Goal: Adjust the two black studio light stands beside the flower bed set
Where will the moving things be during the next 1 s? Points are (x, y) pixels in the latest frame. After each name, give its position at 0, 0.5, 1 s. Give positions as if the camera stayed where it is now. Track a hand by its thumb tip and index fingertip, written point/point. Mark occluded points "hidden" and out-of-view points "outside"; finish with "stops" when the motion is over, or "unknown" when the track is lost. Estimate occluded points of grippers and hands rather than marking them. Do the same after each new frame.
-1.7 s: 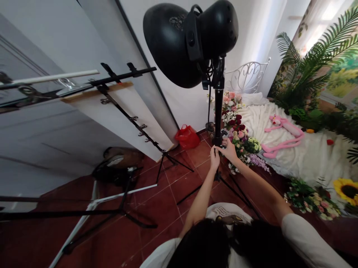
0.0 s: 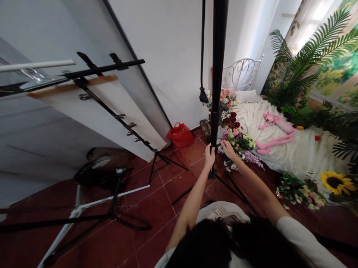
black studio light stand with dome lamp: (215, 115) (215, 116) (204, 115)
left hand: (213, 147)/(214, 143) (213, 149)/(211, 145) (266, 188)/(266, 188)
right hand: (222, 143)/(219, 144) (227, 149)/(223, 155) (280, 214)/(274, 211)

